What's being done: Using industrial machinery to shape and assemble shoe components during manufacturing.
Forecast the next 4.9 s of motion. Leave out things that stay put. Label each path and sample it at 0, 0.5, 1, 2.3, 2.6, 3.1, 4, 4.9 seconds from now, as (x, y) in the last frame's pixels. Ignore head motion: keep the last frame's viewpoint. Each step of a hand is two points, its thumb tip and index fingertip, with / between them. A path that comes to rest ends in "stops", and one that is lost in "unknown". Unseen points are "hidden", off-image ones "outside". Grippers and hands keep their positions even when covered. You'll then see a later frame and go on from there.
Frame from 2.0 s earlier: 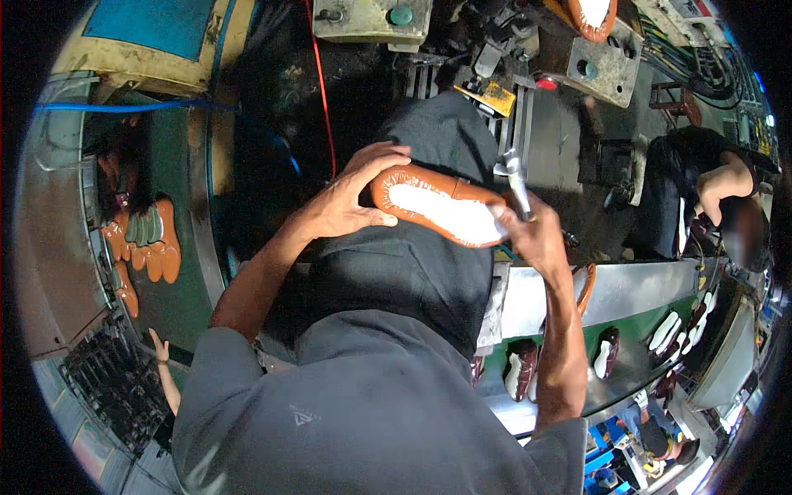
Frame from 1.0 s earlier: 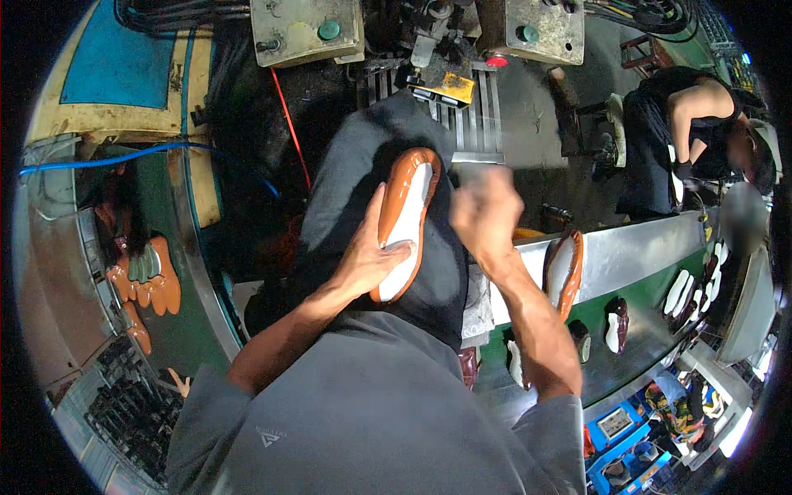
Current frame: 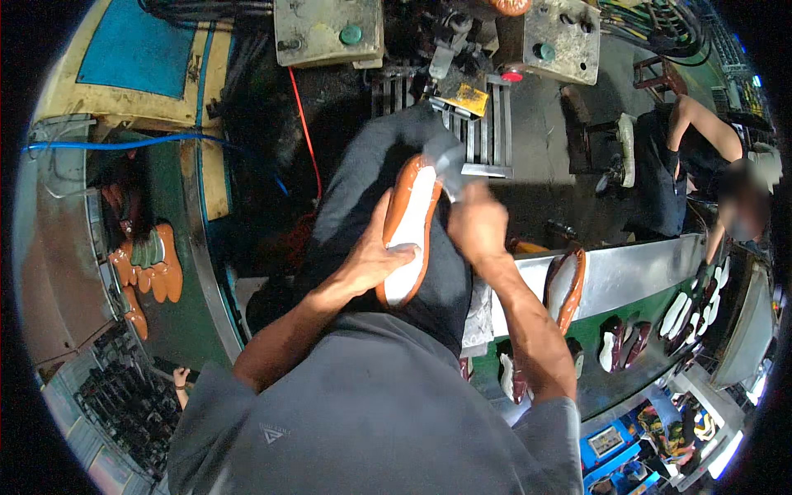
tan leather shoe on a last: (407, 230) (379, 231) (212, 286) (142, 315) stops
tan leather shoe on a last: (564, 290) (564, 290) (563, 302) (303, 193) (197, 268) (241, 358) (240, 345) (240, 345)
burgundy leather shoe on a last: hidden hidden hidden hidden hidden (378, 393) (363, 396) (207, 416)
metal lasting pliers: (453, 179) (455, 183) (586, 269) (388, 201) (348, 213) (382, 195) hidden (533, 301)
left hand: (413, 251)/(389, 192) (372, 245)/(373, 199) (212, 293)/(192, 275) (286, 247)/(249, 196) (197, 317)/(190, 302) (246, 383)/(248, 377) (330, 388)/(321, 386) (271, 383)/(246, 374)
right hand: (474, 199)/(480, 191) (459, 209)/(466, 201) (578, 270)/(588, 256) (403, 149)/(399, 150) (362, 177)/(361, 174) (393, 161)/(391, 167) (544, 199)/(546, 195) (521, 319)/(538, 314)

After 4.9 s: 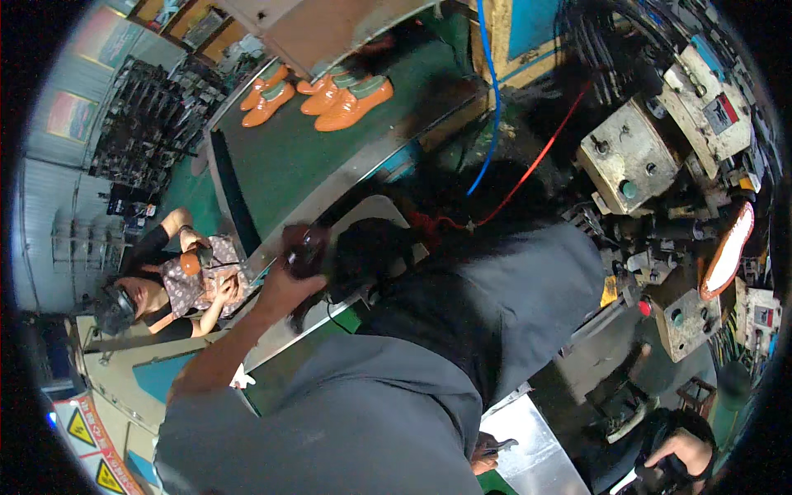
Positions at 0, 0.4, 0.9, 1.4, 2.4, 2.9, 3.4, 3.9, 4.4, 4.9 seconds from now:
tan leather shoe on a last: (726, 250) (726, 250) (726, 250) (726, 250) (726, 250) (726, 250) (757, 252) (738, 222) (595, 250) (673, 257)
burgundy leather shoe on a last: (303, 254) (518, 234) (551, 289) (565, 338) (569, 343) (577, 280) (680, 354) (751, 236) (745, 235) (754, 201)
left hand: (322, 285)/(312, 253) (530, 233)/(530, 209) (573, 210)/(582, 209) (528, 388)/(614, 312) (544, 366)/(595, 347) (573, 240)/(573, 231) (722, 220)/(716, 198) (663, 180)/(658, 201) (557, 220)/(558, 246) (628, 237)/(618, 248)
right hand: (474, 448)/(486, 457) (486, 316)/(560, 293) (526, 307)/(555, 288) (542, 321)/(585, 325) (537, 329)/(581, 330) (518, 322)/(547, 287) (620, 373)/(656, 357) (716, 254)/(738, 237) (696, 244)/(731, 229) (723, 202)/(749, 189)

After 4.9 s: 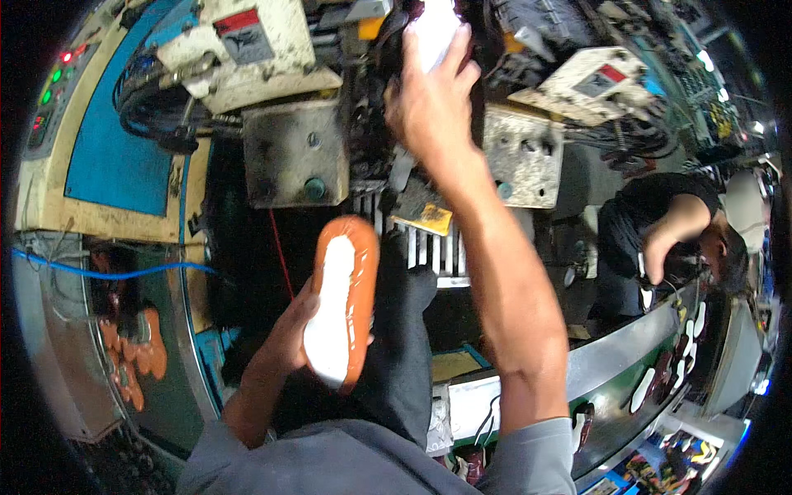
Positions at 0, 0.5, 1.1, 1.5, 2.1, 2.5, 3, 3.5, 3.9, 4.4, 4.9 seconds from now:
tan leather shoe on a last: (340, 303) (360, 251) (338, 336) (375, 384) (377, 392) (370, 379) (366, 367) stops
burgundy leather shoe on a last: (433, 33) (424, 107) (409, 217) stops
metal lasting pliers: (488, 418) (488, 418) (488, 418) (488, 418) (492, 420) (381, 389) (351, 374) (356, 365) (356, 370) (353, 372) (374, 377)
left hand: (314, 297)/(343, 272) (357, 272)/(340, 220) (343, 327)/(335, 276) (340, 348)/(340, 312) (339, 365)/(346, 332) (345, 369)/(343, 326) (351, 365)/(342, 319) (351, 364)/(337, 320) (350, 365)/(336, 322) (347, 371)/(345, 337) (346, 368)/(341, 342)
right hand: (399, 87)/(415, 32) (393, 54)/(412, 3) (343, 339)/(383, 260) (430, 382)/(440, 344) (493, 414)/(492, 411) (388, 398)/(387, 394) (374, 385)/(376, 366) (378, 379)/(382, 366) (367, 379)/(373, 374) (370, 386)/(381, 391) (379, 383)/(388, 380)

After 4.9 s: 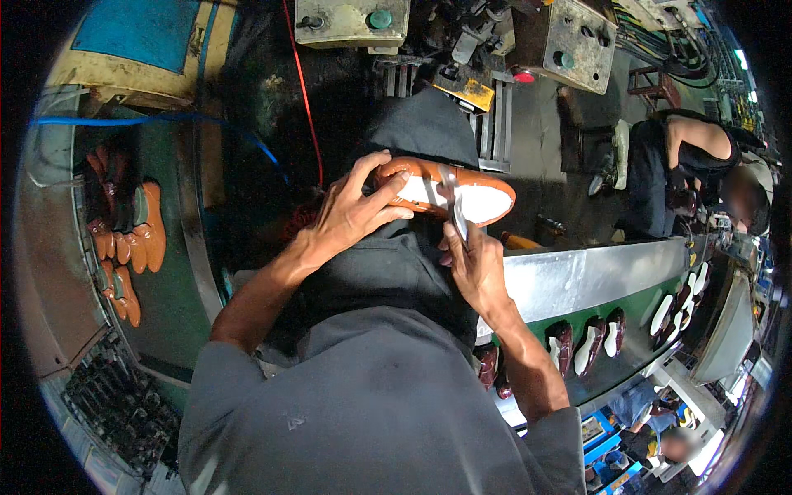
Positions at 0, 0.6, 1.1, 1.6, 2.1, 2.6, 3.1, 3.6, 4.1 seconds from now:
tan leather shoe on a last: (447, 192) (445, 192) (443, 195) (434, 194) (431, 188) (408, 220) (427, 231) stops
metal lasting pliers: (454, 208) (421, 189) (413, 200) (472, 237) (429, 192) (441, 236) (501, 164) (465, 171) (460, 186)
left hand: (402, 215)/(404, 176) (400, 214)/(396, 180) (396, 211)/(394, 152) (399, 210)/(392, 146) (389, 204)/(387, 144) (406, 231)/(396, 192) (429, 247)/(404, 198) (427, 248)/(401, 200) (422, 246)/(401, 202)
right hand: (445, 230)/(451, 232) (434, 211)/(434, 220) (428, 220)/(429, 219) (454, 213)/(437, 224) (438, 201)/(446, 203) (423, 261)/(435, 256) (481, 190)/(495, 177) (485, 196)/(486, 185) (472, 200)/(478, 191)

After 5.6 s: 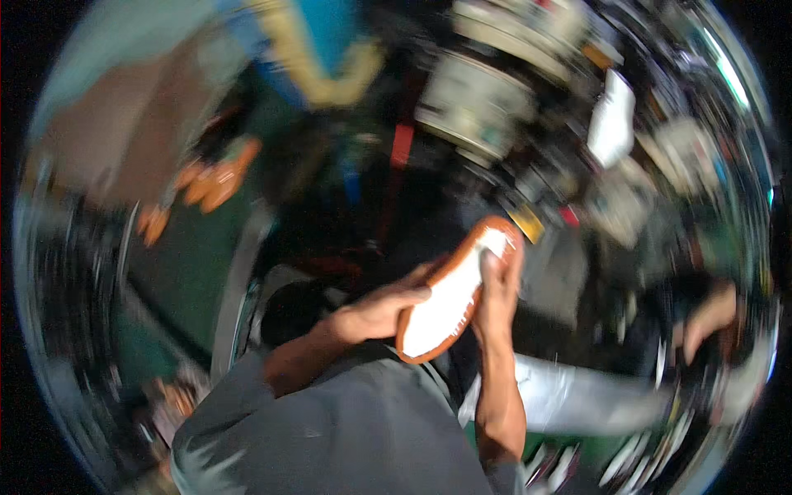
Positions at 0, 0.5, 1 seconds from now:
tan leather shoe on a last: (458, 288) (214, 229) (177, 253)
left hand: (432, 292)/(452, 265) (235, 253)/(217, 228) (283, 403)/(285, 399)
right hand: (485, 254)/(512, 230) (514, 270)/(514, 266) (460, 249)/(455, 247)

